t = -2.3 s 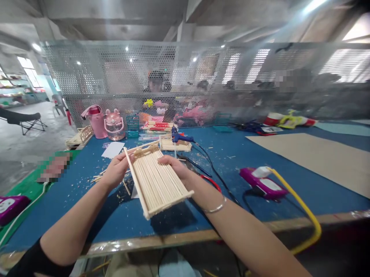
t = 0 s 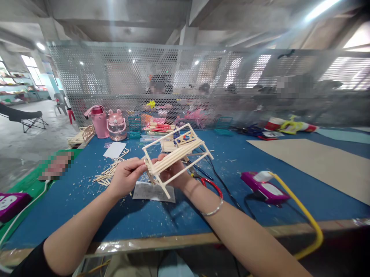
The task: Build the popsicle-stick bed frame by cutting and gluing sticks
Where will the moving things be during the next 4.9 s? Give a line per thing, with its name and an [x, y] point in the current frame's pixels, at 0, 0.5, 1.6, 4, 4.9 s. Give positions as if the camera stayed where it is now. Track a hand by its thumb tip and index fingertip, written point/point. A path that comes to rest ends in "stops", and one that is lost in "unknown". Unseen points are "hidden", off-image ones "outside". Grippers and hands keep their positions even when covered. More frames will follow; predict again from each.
wooden stick bed frame: [176, 158] [170, 147] [158, 150] [160, 148] [168, 147]
left hand: [148, 167]/[151, 167] [137, 161]/[138, 164] [123, 148]/[125, 152] [123, 146]/[125, 150] [144, 162]/[142, 175]
right hand: [161, 159]/[162, 161] [161, 160]/[166, 162] [157, 152]/[155, 161] [153, 159]/[154, 163] [157, 157]/[156, 158]

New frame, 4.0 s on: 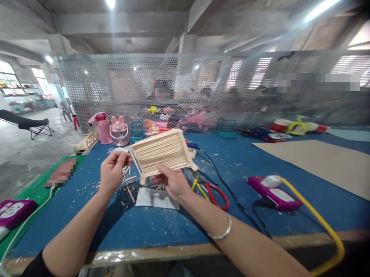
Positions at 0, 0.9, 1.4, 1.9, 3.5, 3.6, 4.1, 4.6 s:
wooden stick bed frame: [162, 154] [170, 153] [171, 150] [161, 155] [157, 158] [158, 159] [152, 162] [161, 157]
left hand: [125, 152]/[127, 156] [146, 168]/[144, 181] [135, 159]/[138, 160] [138, 163]/[136, 169] [128, 161]/[129, 169] [122, 156]/[124, 168] [146, 168]/[144, 170] [134, 160]/[145, 160]
right hand: [155, 164]/[156, 168] [159, 163]/[158, 163] [165, 157]/[164, 158] [153, 169]/[150, 168] [151, 172]/[150, 176] [156, 167]/[154, 170] [154, 163]/[150, 167] [160, 159]/[156, 160]

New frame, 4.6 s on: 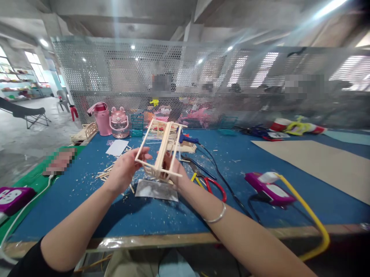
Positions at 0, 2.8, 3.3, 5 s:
wooden stick bed frame: [163, 149] [155, 153] stops
left hand: [136, 151]/[147, 151] [145, 155]/[144, 154] [134, 150]/[133, 149] [102, 141]/[112, 150]

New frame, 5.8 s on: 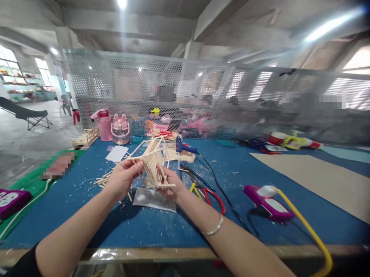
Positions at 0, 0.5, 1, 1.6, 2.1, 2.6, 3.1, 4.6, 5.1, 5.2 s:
wooden stick bed frame: [153, 162] [150, 165] [151, 154] [154, 168] [162, 160] [157, 162] [155, 160] [153, 164] [155, 166] [152, 163]
left hand: [144, 163]/[143, 164] [141, 161]/[142, 163] [150, 141]/[147, 147] [166, 145]/[162, 163] [157, 168]/[156, 158] [153, 164]/[152, 159] [150, 163]/[148, 159] [146, 166]/[147, 160] [149, 168]/[149, 162] [147, 165]/[146, 159]
right hand: [154, 164]/[148, 167] [155, 162]/[147, 166] [195, 148]/[194, 144] [157, 170]/[156, 163] [168, 158]/[167, 158] [173, 154]/[169, 161] [173, 156]/[167, 162] [188, 146]/[191, 151] [166, 161]/[168, 167] [171, 156]/[173, 164]

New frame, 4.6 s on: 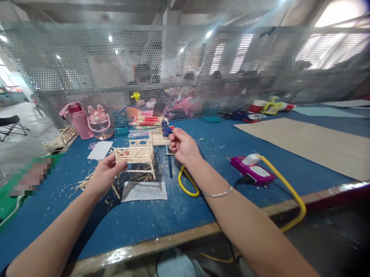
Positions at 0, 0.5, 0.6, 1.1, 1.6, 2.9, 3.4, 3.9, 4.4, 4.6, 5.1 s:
wooden stick bed frame: [136, 156] [137, 158] [135, 155] [128, 149] [129, 150] [140, 160] [141, 151] [148, 149] [135, 155] [139, 151] [148, 146]
left hand: [127, 161]/[129, 153] [130, 161]/[132, 155] [127, 159]/[128, 152] [123, 156]/[121, 148] [123, 157]/[122, 150] [128, 160]/[129, 150] [140, 165]/[143, 166] [142, 167]/[141, 168] [142, 175]/[142, 178] [144, 174]/[140, 182] [114, 155]/[110, 146]
right hand: [171, 129]/[175, 135] [148, 150]/[151, 157] [152, 144]/[156, 151] [142, 153]/[144, 154] [140, 161]/[142, 161] [148, 163]/[136, 156] [142, 158]/[136, 146] [146, 158]/[137, 145] [145, 162]/[131, 153] [145, 159]/[135, 151] [153, 156]/[142, 144]

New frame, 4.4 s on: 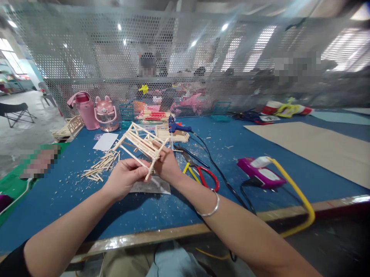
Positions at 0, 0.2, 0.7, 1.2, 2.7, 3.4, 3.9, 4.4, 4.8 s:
wooden stick bed frame: [143, 148] [147, 144] [155, 140] [153, 144] [151, 146] [148, 154] [149, 155] [150, 153] [150, 152]
left hand: [150, 168]/[149, 171] [151, 167]/[147, 175] [121, 146]/[117, 137] [144, 163]/[146, 164] [120, 144]/[114, 131] [120, 156]/[122, 158] [127, 158]/[122, 167] [112, 138]/[113, 137] [133, 156]/[129, 153]
right hand: [151, 156]/[138, 146] [152, 153]/[142, 144] [159, 150]/[149, 137] [145, 155]/[139, 143] [153, 151]/[144, 139] [141, 164]/[132, 156] [150, 156]/[140, 153] unknown

